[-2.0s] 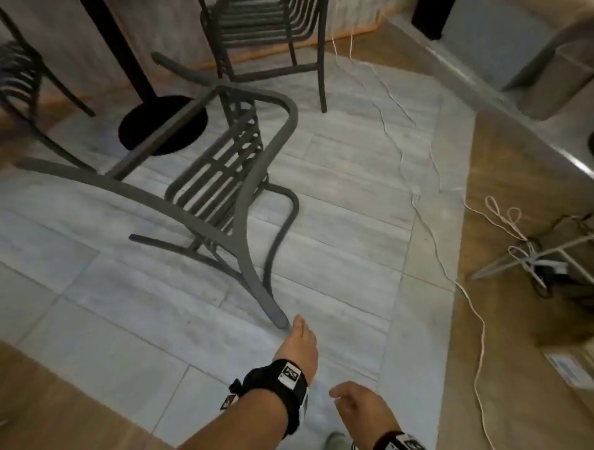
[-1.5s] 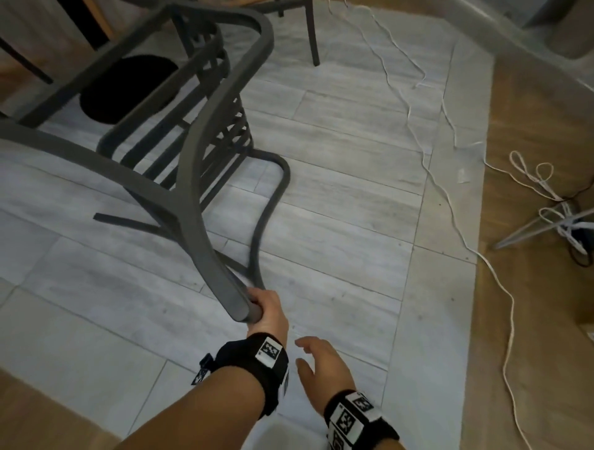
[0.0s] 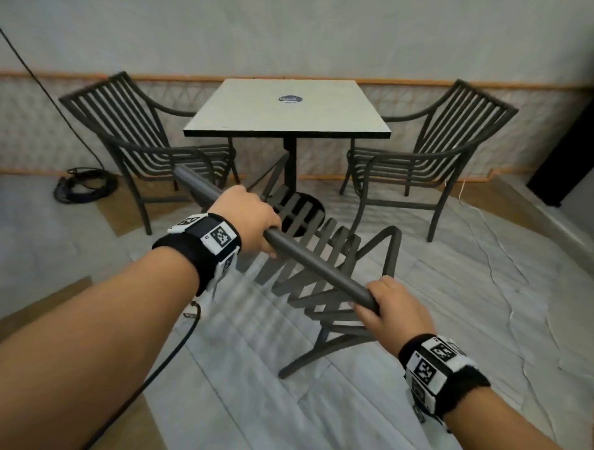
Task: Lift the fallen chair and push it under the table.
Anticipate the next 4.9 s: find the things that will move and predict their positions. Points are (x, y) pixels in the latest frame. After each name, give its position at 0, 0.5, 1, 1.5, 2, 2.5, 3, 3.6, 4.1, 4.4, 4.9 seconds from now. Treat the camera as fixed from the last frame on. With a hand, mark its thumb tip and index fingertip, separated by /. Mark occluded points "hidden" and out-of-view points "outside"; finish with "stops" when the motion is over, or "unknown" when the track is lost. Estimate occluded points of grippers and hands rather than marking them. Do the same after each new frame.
dark gray slatted armchair: (306, 264) (261, 263) (256, 262) (263, 244) (277, 211) (279, 194) (279, 187) (278, 189) (281, 191) stops
left hand: (280, 251)/(268, 239) (206, 278)/(194, 274) (177, 268)/(178, 265) (195, 245)/(195, 246) (219, 202)/(219, 204) (230, 172)/(230, 173) (234, 157)/(234, 158) (205, 153)/(209, 154) (204, 156)/(208, 154) (206, 156)/(208, 151) (200, 169)/(206, 138)
right hand: (350, 301)/(360, 304) (282, 271)/(293, 268) (294, 275)/(300, 271) (310, 245)/(310, 244) (315, 198)/(316, 196) (314, 171)/(314, 169) (309, 158)/(310, 155) (346, 155)/(345, 151) (355, 156)/(353, 154) (355, 157)/(353, 155) (343, 174)/(353, 143)

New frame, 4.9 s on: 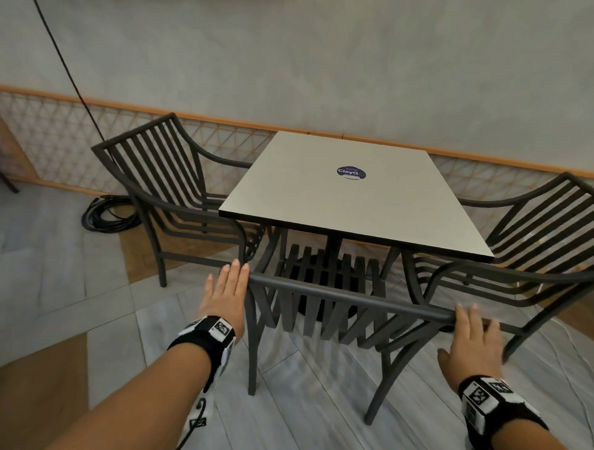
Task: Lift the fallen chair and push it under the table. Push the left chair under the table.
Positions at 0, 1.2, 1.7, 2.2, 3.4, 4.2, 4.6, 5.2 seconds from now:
dark gray slatted armchair: (181, 209) (181, 209) (181, 209) hidden (181, 185) stops

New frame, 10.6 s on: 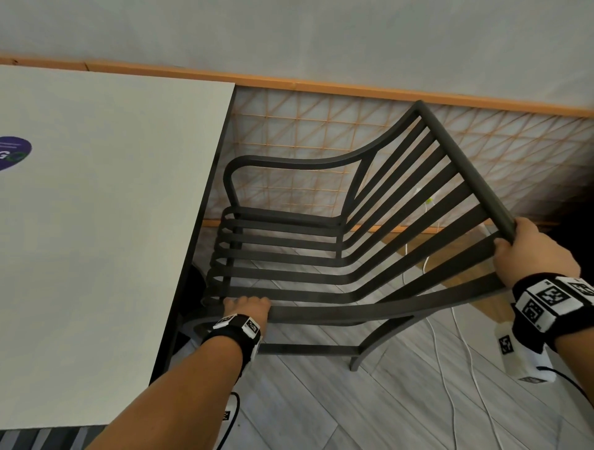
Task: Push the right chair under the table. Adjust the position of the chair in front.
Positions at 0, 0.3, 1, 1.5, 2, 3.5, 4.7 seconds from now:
dark gray slatted armchair: (46, 439) (46, 439) (46, 439) (46, 439) (46, 439) (37, 404) (42, 412)
left hand: (255, 326)/(262, 304) (253, 324)/(264, 303) (248, 315)/(257, 298) (245, 319)/(257, 297) (250, 346)/(259, 313) unknown
right hand: (498, 238)/(515, 230) (493, 239)/(513, 214) (357, 311)/(346, 292) (356, 309)/(346, 289) (310, 357)/(296, 332) unknown

